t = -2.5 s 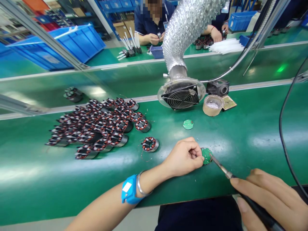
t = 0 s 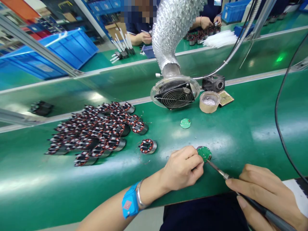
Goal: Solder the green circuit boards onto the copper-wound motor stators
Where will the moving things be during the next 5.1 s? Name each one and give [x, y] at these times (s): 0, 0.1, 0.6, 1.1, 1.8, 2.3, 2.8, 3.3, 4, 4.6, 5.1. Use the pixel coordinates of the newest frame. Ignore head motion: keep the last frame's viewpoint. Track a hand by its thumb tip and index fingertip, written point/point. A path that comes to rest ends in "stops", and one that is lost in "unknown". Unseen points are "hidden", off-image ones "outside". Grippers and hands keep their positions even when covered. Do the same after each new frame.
soldering iron: [248, 198] [253, 196] [230, 143] [221, 155] [217, 164] [222, 165] [252, 180] [249, 177] [240, 127] [219, 160] [221, 163]
green circuit board on stator: [204, 154] [204, 154] [203, 152] [203, 155] [202, 154] [202, 155] [204, 154] [204, 154] [204, 154] [198, 157] [200, 156]
left hand: [200, 160]/[202, 165] [200, 160]/[201, 164] [210, 165]/[216, 160] [202, 158]/[201, 161] [200, 156]/[198, 158] [199, 155]/[198, 159] [197, 156]/[197, 160] [198, 156]/[197, 160] [199, 160]/[197, 158] [196, 160]/[196, 154] [197, 163]/[196, 155]
right hand: [244, 191]/[229, 186] [246, 187]/[233, 180] [214, 138]/[209, 137] [209, 155]/[203, 150] [208, 155]/[198, 152] [208, 155]/[201, 152] [236, 174]/[222, 165] [234, 174]/[220, 169] [223, 125]/[218, 117] [203, 151]/[195, 152] [206, 163]/[201, 157]

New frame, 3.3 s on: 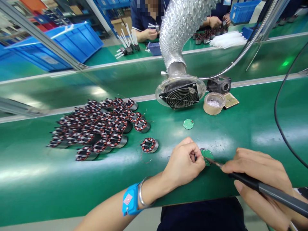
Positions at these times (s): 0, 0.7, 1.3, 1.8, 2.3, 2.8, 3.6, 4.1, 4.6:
soldering iron: [255, 185] [245, 132] [223, 164] [224, 168] [228, 165] [222, 171] [216, 178] [222, 174] [221, 172]
green circuit board on stator: [206, 157] [207, 157] [200, 160] [201, 159] [204, 161] [205, 160] [207, 161] [204, 160] [204, 159]
left hand: [200, 159]/[199, 162] [201, 162]/[200, 160] [198, 162]/[199, 156] [199, 166]/[198, 157] [207, 179]/[207, 155] [207, 169]/[210, 151] [208, 168]/[209, 154] [202, 159]/[197, 152] [198, 155]/[196, 157]
right hand: [239, 180]/[224, 175] [227, 128]/[223, 120] [206, 154]/[199, 155] [209, 166]/[204, 159] [207, 167]/[208, 152] [205, 167]/[209, 153] [209, 168]/[208, 152] [206, 167]/[208, 153] [206, 167]/[208, 156]

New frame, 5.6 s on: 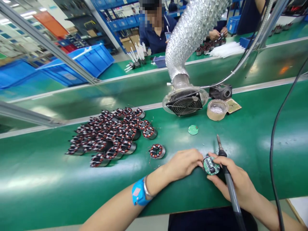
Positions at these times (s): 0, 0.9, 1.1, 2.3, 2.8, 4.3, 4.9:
soldering iron: [228, 177] [234, 173] [234, 173] [228, 163] [223, 158] [221, 161] [234, 160]
green circuit board on stator: [211, 166] [213, 166] [212, 166] [207, 179] stops
round green circuit board: [193, 130] [193, 130] [193, 130] [193, 130] [193, 130] hidden [213, 150]
copper-wound motor stator: [157, 151] [157, 151] [157, 151] [182, 151] [205, 154] hidden [209, 154]
left hand: [201, 162]/[202, 163] [204, 168]/[204, 168] [203, 167]/[204, 171] [184, 162]/[181, 145] [189, 147]/[186, 154] [207, 147]/[200, 132] [204, 161]/[207, 139]
right hand: [213, 174]/[213, 162] [216, 176]/[219, 162] [216, 176]/[219, 163] [213, 159]/[208, 153] [209, 161]/[206, 148] [205, 158]/[206, 153] [218, 158]/[215, 147]

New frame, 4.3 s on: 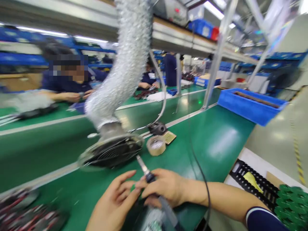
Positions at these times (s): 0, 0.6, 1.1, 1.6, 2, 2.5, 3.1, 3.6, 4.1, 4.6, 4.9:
soldering iron: [160, 196] [172, 186] [170, 193] [166, 186] [162, 195] [172, 203] [169, 211] [169, 195] [171, 190] [172, 210] [174, 212]
round green circuit board: hidden [158, 188] [160, 196] [154, 194] [152, 195] [157, 194] [158, 193] [154, 195] stops
copper-wound motor stator: hidden [153, 196] [154, 202] [149, 200] [148, 200] [152, 198] [153, 197] [150, 200] [151, 198] stops
left hand: [144, 189]/[138, 175] [149, 209]/[149, 179] [147, 205]/[150, 201] [149, 199]/[147, 202] [149, 200]/[145, 206] [146, 204]/[145, 208] [148, 203]/[147, 207] [147, 203]/[147, 207] [145, 203]/[144, 208] stops
right hand: [143, 206]/[142, 198] [162, 194]/[154, 184] [165, 196]/[151, 194] [156, 194]/[143, 188] [154, 192]/[140, 195] [171, 203]/[155, 202] [170, 210]/[154, 211] [157, 200]/[148, 196] [164, 190]/[150, 184] [173, 206]/[157, 206] [173, 208]/[159, 207]

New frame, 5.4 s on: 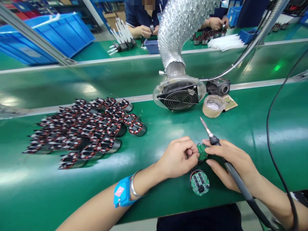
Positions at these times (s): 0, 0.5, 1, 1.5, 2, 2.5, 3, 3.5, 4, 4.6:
soldering iron: [231, 169] [224, 165] [223, 173] [250, 186] [250, 197] [249, 197] [248, 197] [244, 201] [256, 190] [245, 200]
left hand: [195, 155]/[195, 158] [200, 163]/[197, 162] [204, 160]/[196, 161] [198, 157]/[200, 161] stops
right hand: [213, 160]/[206, 154] [209, 157]/[201, 151] [210, 158]/[201, 156] [234, 174]/[224, 162] [237, 188]/[225, 177] [239, 188]/[226, 180] [238, 187]/[226, 180] [235, 191]/[223, 183] [245, 183]/[235, 174] [236, 192]/[224, 184]

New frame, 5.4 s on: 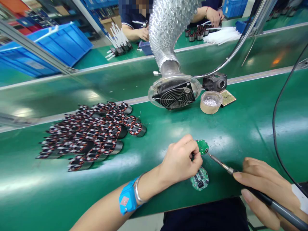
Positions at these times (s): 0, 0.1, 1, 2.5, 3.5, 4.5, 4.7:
soldering iron: [257, 194] [261, 185] [225, 153] [242, 176] [240, 128] [222, 158] [219, 158]
round green circuit board: [202, 147] [202, 147] [202, 148] [202, 147] [202, 147] [197, 151] [197, 151]
copper-wound motor stator: hidden hidden [201, 150] [201, 150] [199, 149] [195, 153] [194, 153]
left hand: [196, 153]/[196, 157] [196, 153]/[196, 157] [203, 155]/[198, 154] [195, 148]/[193, 151] [195, 149]/[194, 151] [195, 157]/[193, 149] [193, 156]/[192, 151]
right hand: [251, 188]/[237, 181] [244, 174]/[237, 164] [210, 150]/[201, 140] [229, 167]/[216, 162] [226, 120]/[220, 110] [206, 157]/[198, 152] [202, 157]/[196, 151]

